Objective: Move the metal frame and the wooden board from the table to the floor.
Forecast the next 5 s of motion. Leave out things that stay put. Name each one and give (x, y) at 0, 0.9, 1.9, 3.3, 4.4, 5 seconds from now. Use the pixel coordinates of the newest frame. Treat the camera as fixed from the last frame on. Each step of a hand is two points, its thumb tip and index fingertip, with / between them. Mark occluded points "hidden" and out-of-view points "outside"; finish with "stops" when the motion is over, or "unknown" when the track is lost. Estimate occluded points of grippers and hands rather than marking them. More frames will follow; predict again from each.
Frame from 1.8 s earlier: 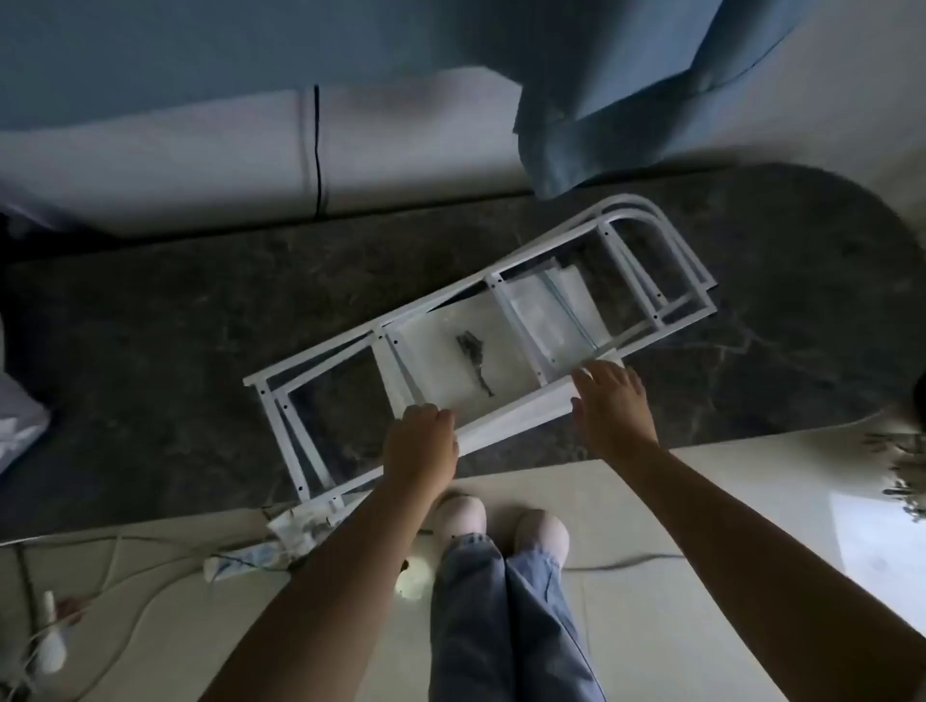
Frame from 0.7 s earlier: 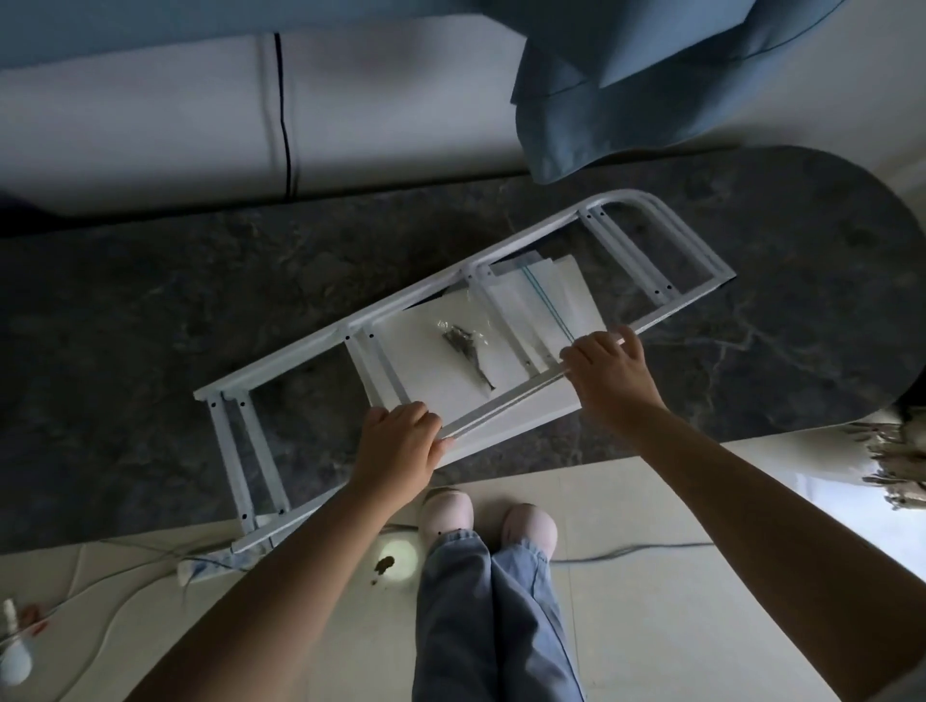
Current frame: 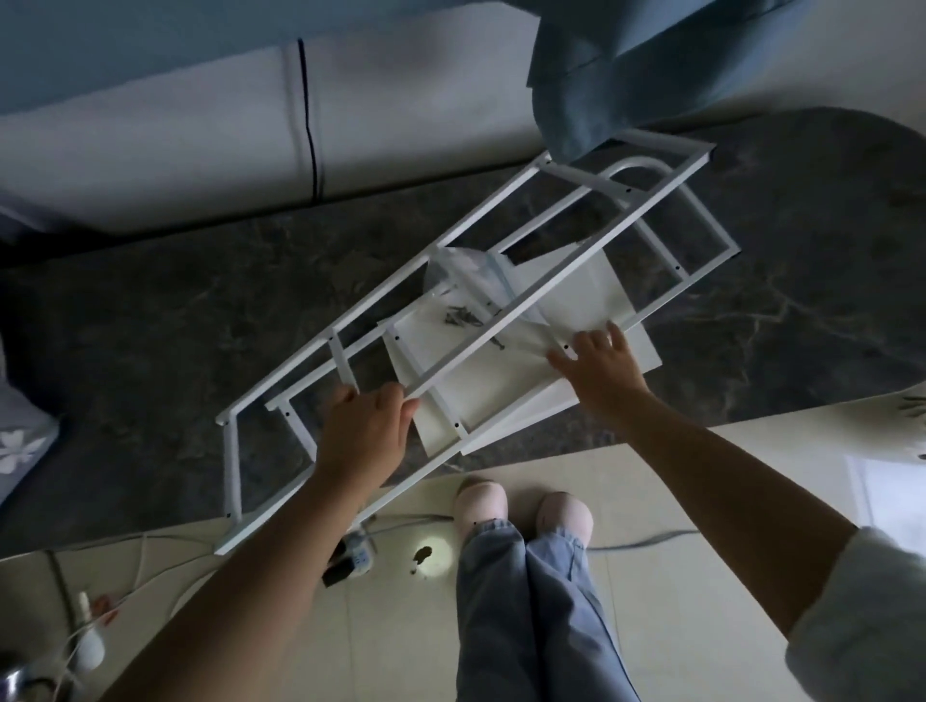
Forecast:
white metal ladder frame: (460, 316) (500, 253) (344, 435) outside outside outside
white metal ladder frame: (506, 333) (621, 352) (737, 532) outside outside outside
left hand: (417, 385)/(393, 411) (438, 350)/(405, 385) (284, 610)/(223, 671) outside outside outside
right hand: (576, 383)/(550, 339) (620, 414)/(651, 391) (753, 592)/(805, 543) outside outside outside

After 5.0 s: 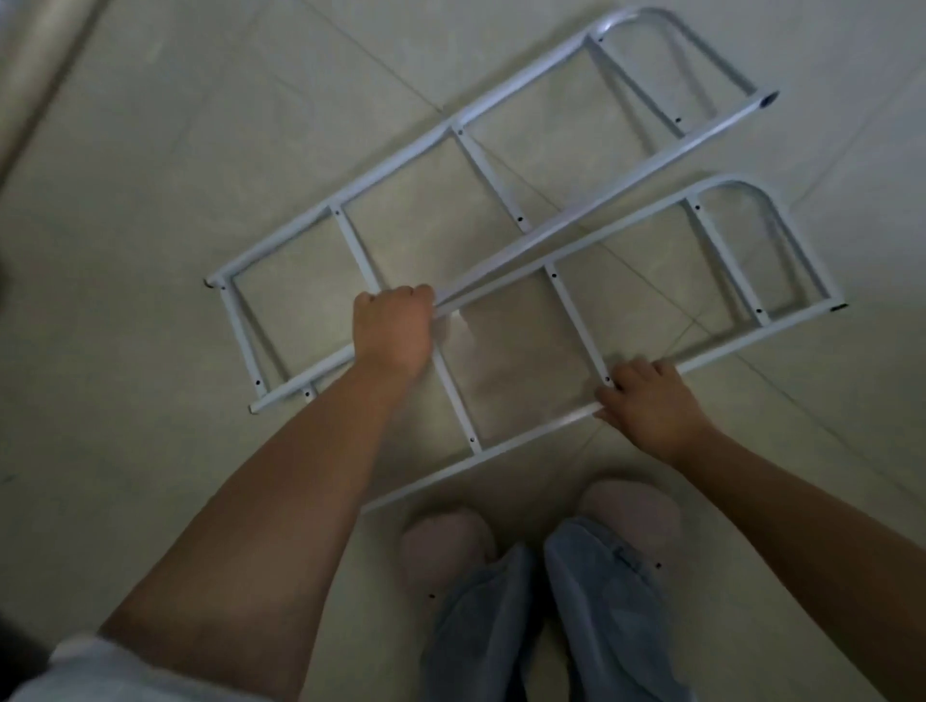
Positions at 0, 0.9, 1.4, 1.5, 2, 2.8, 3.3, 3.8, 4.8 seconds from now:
white metal ladder frame: (557, 336) (555, 372) stops
left hand: (413, 303)/(416, 302) (642, 457)/(621, 424) unknown
right hand: (607, 420)/(619, 405) outside/(889, 369) unknown

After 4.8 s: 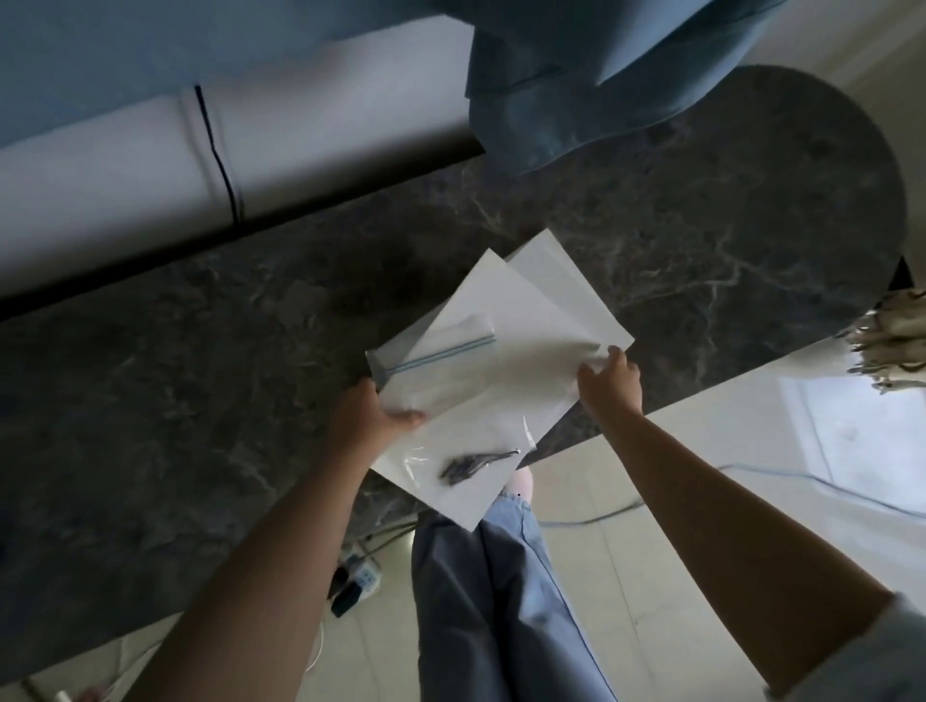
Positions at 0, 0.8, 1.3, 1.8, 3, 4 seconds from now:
white wooden board: (485, 388) (352, 380) (367, 406) (417, 456) outside outside
white wooden board: (564, 297) (520, 357) (527, 349) (519, 355) stops
clear bag of screws: (451, 405) (356, 420) (352, 425) (347, 454) outside outside
left hand: (428, 411)/(372, 383) (307, 445)/(264, 435) (292, 471)/(285, 470) (309, 532)/(313, 534) outside outside
right hand: (586, 365)/(606, 348) (510, 416)/(555, 423) (504, 427)/(532, 431) (490, 454)/(466, 487) outside outside

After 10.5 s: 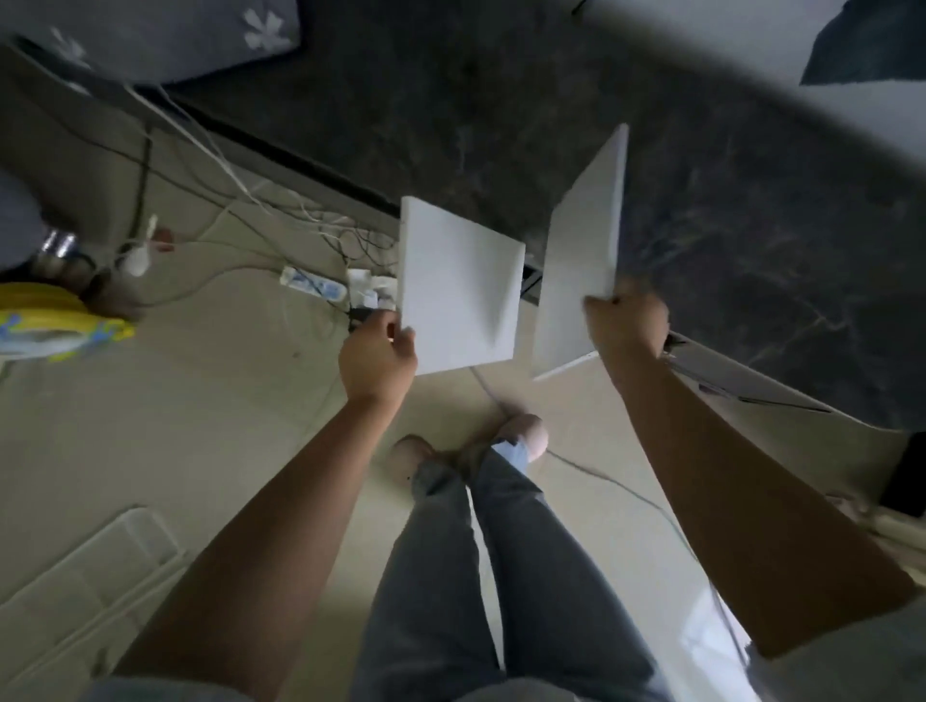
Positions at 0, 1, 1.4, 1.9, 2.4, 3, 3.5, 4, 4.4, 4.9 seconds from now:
white wooden board: (582, 261) (206, 572) outside outside outside outside outside outside stops
white wooden board: (457, 287) outside outside outside outside outside outside outside stops
left hand: (402, 322)/(396, 327) (210, 696)/(202, 686) outside outside outside outside unknown
right hand: (599, 299)/(600, 304) (220, 581)/(219, 564) outside outside outside outside unknown

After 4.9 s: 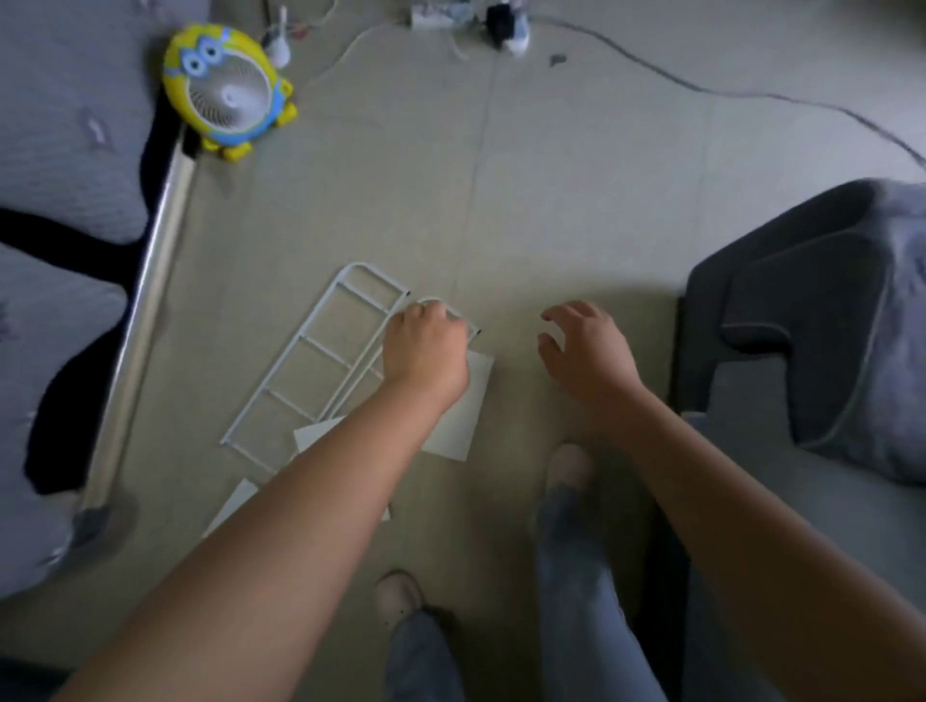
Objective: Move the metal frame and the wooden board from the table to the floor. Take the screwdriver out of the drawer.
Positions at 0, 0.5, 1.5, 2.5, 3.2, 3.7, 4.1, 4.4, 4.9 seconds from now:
left hand: (446, 338)/(446, 329) outside outside outside outside outside outside outside outside
right hand: (541, 327)/(542, 305) outside outside outside outside outside outside outside outside

